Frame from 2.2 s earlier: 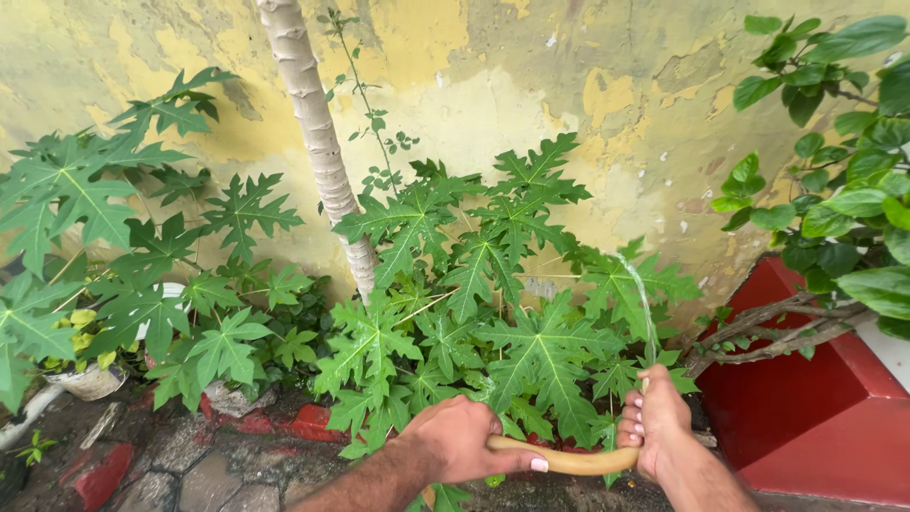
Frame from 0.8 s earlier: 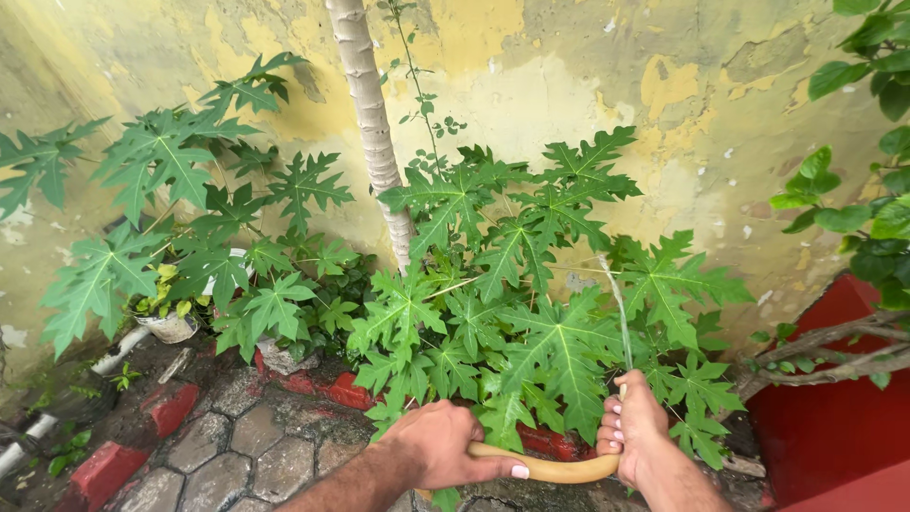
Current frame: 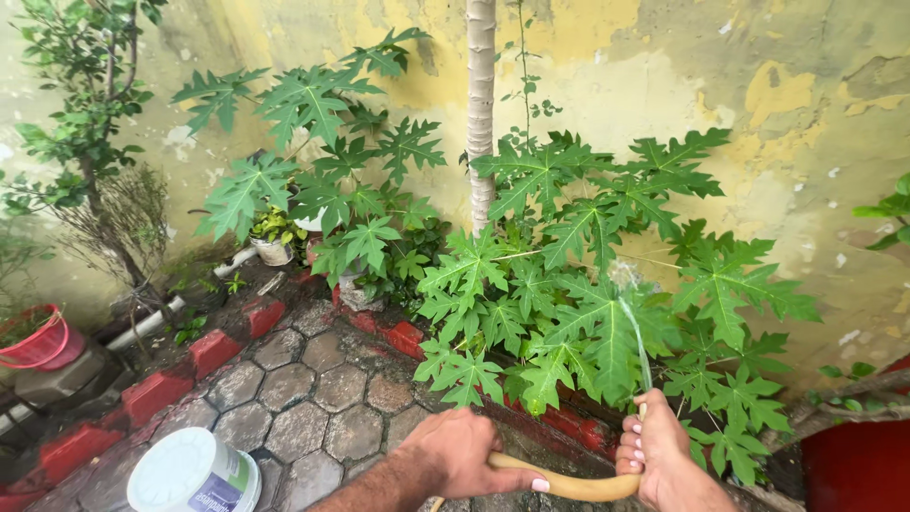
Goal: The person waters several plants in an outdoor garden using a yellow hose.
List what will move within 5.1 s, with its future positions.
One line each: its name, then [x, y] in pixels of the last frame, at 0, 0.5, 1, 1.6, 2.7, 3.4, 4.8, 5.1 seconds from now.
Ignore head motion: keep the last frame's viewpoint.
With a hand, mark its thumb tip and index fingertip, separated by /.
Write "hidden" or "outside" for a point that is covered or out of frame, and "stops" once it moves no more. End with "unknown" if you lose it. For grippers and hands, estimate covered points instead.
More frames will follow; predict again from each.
yellow garden hose: [573, 488] [591, 480] [613, 488] [620, 474] [625, 503] outside outside outside
left hand: [538, 492]/[478, 476] [565, 480]/[492, 467] [595, 491]/[515, 479] [597, 484]/[516, 475] outside/[523, 504] outside outside outside
right hand: [636, 396]/[645, 426] [634, 392]/[650, 421] [643, 391]/[661, 420] [660, 379]/[672, 406] [650, 396]/[668, 427] [655, 423]/[674, 454] [677, 450]/[694, 487] [677, 452]/[695, 489]

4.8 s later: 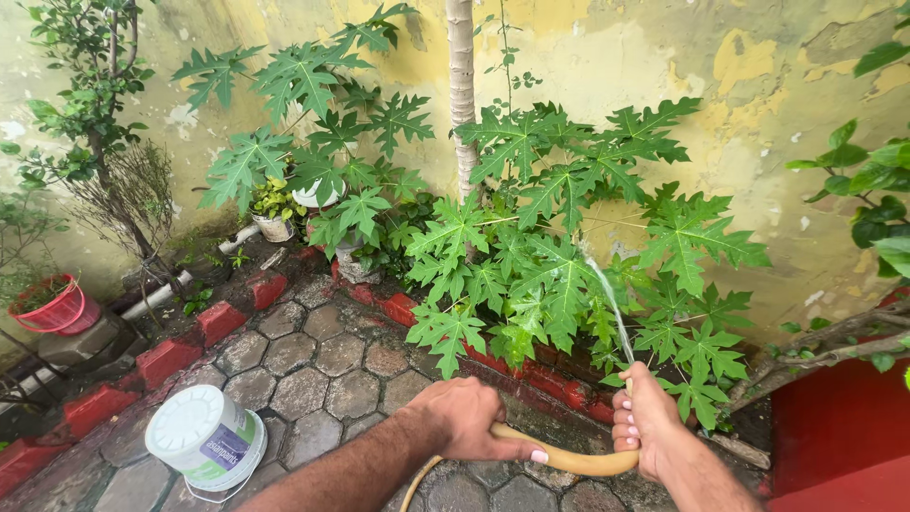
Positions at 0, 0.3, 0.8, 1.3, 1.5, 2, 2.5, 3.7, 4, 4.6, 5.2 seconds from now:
yellow garden hose: [572, 461] [573, 465] [598, 458] [633, 444] [628, 434] [621, 427] [620, 425] [562, 426] [553, 441] [562, 453] [594, 437]
left hand: [537, 460]/[472, 446] [540, 467]/[475, 450] [570, 463]/[500, 448] [608, 444]/[528, 429] [608, 438]/[531, 426] [601, 428]/[528, 420] [599, 428]/[525, 417] [538, 427]/[478, 430] [529, 434]/[463, 445] [538, 447]/[474, 452] [574, 435]/[506, 440]
right hand: [623, 373]/[633, 401] [623, 376]/[635, 404] [662, 368]/[670, 398] [702, 362]/[709, 391] [692, 350]/[698, 378] [686, 345]/[692, 371] [687, 344]/[692, 371] [609, 348]/[614, 367] [591, 361]/[598, 382] [600, 371]/[610, 392] [659, 355]/[662, 381]

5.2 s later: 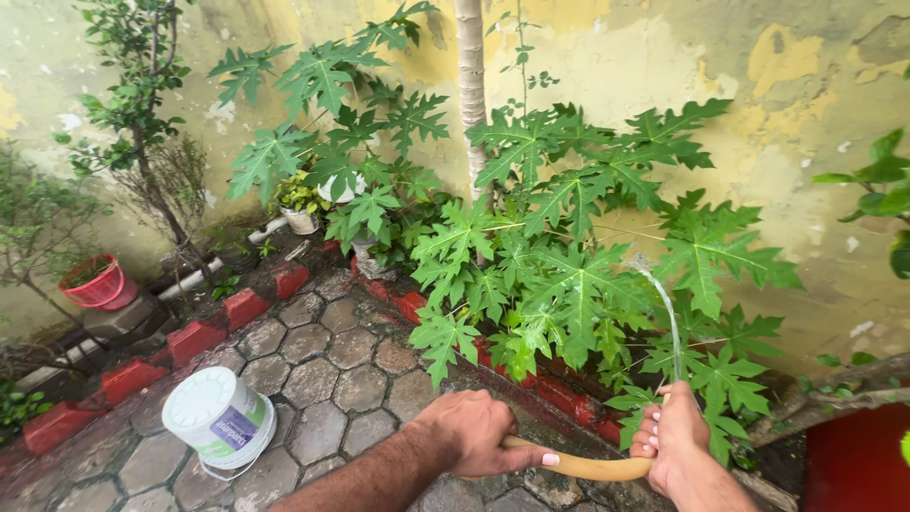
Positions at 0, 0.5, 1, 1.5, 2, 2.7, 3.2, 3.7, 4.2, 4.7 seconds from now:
yellow garden hose: [580, 468] [605, 459] [597, 446] [608, 448] [592, 434] [589, 396] [591, 396] [572, 397] [524, 388] [479, 369]
left hand: [551, 465]/[484, 460] [575, 454]/[503, 443] [566, 446]/[498, 442] [575, 448]/[508, 443] [561, 439]/[501, 437] [552, 402]/[492, 412] [553, 403]/[494, 410] [535, 376]/[487, 409] [477, 364]/[442, 399] [427, 344]/[392, 377]
right hand: [664, 386]/[664, 415] [704, 382]/[699, 409] [692, 365]/[690, 393] [711, 368]/[705, 394] [680, 336]/[677, 365] [692, 295]/[685, 322] [694, 295]/[687, 323] [666, 297]/[661, 323] [596, 291]/[597, 316] [542, 276]/[543, 299]

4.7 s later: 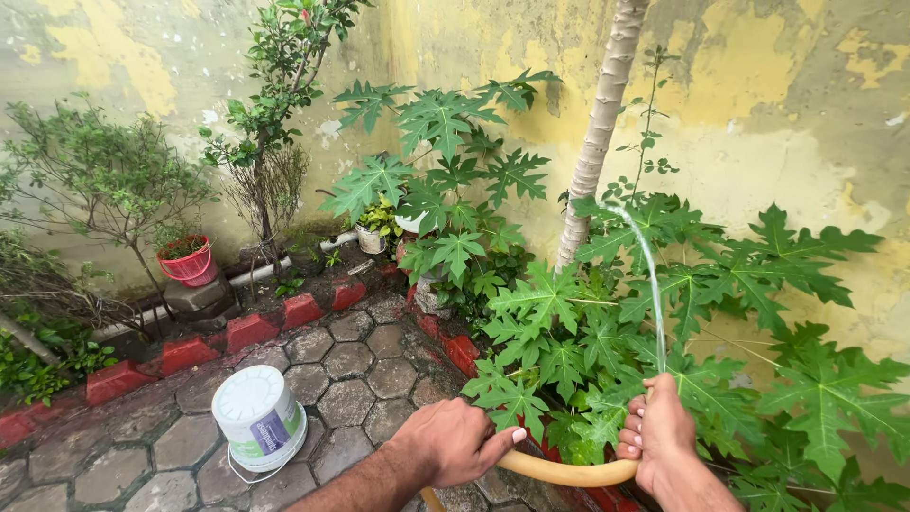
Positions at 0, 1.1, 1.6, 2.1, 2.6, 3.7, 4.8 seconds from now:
yellow garden hose: [566, 475] [540, 449] [539, 456] [545, 464] [541, 462] [542, 511] outside
left hand: [519, 434]/[469, 458] [496, 398]/[457, 422] [497, 402]/[453, 424] [508, 411]/[461, 425] [506, 408]/[452, 427] [502, 491]/[448, 468] [502, 508]/[453, 485]
right hand: [647, 380]/[648, 409] [629, 374]/[626, 399] [636, 377]/[633, 412] [655, 397]/[647, 428] [655, 399]/[648, 428] [644, 439]/[639, 468] [625, 448]/[625, 481]

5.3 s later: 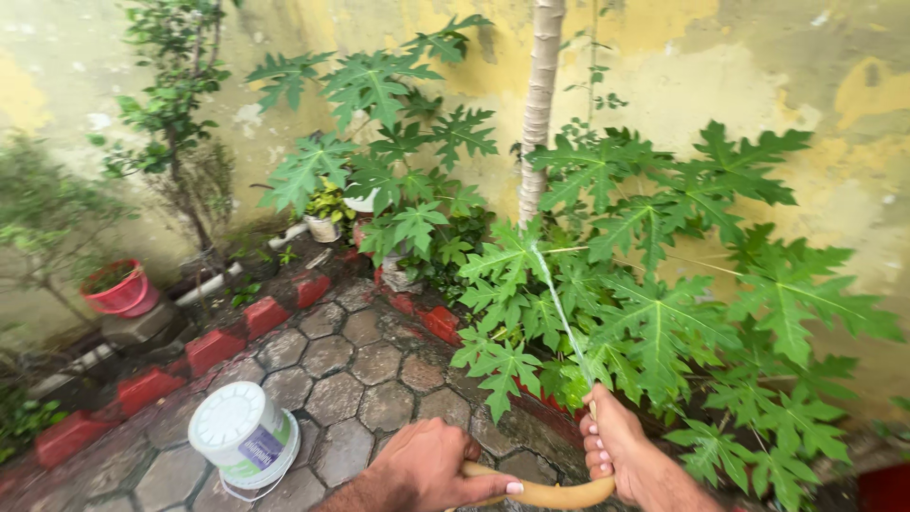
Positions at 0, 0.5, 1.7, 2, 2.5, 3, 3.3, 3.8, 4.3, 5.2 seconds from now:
yellow garden hose: [546, 496] [568, 504] outside outside outside outside outside outside outside outside
left hand: [513, 491]/[456, 484] [542, 504]/[470, 507] outside outside outside outside outside outside outside outside
right hand: [588, 396]/[599, 428] [598, 396]/[600, 426] [600, 439]/[620, 468] [614, 443]/[635, 473] [628, 455]/[647, 488] [621, 444]/[642, 476] [620, 453]/[639, 485] [621, 455]/[641, 488] [658, 459]/[670, 489] [681, 472]/[704, 509]

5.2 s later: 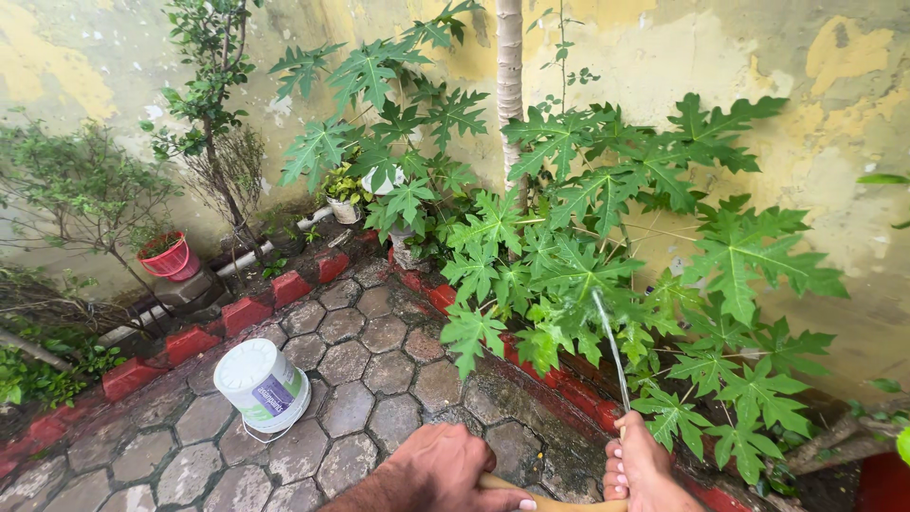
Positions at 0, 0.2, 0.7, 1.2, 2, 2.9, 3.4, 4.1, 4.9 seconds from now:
yellow garden hose: [559, 506] [543, 501] [557, 495] [555, 488] [558, 488] [548, 478] [554, 490] outside outside
left hand: [522, 504]/[459, 481] [522, 505]/[471, 472] [519, 496]/[457, 483] [519, 493]/[458, 481] [525, 495]/[465, 485] [513, 481]/[456, 473] [525, 491]/[457, 486] outside/[469, 495] outside/[465, 483]
right hand: [616, 422]/[628, 453] [613, 422]/[625, 450] [613, 395]/[620, 427] [612, 389]/[618, 416] [618, 390]/[625, 417] [612, 382]/[617, 412] [615, 393]/[625, 422] [631, 417]/[641, 450] [612, 419]/[623, 451]

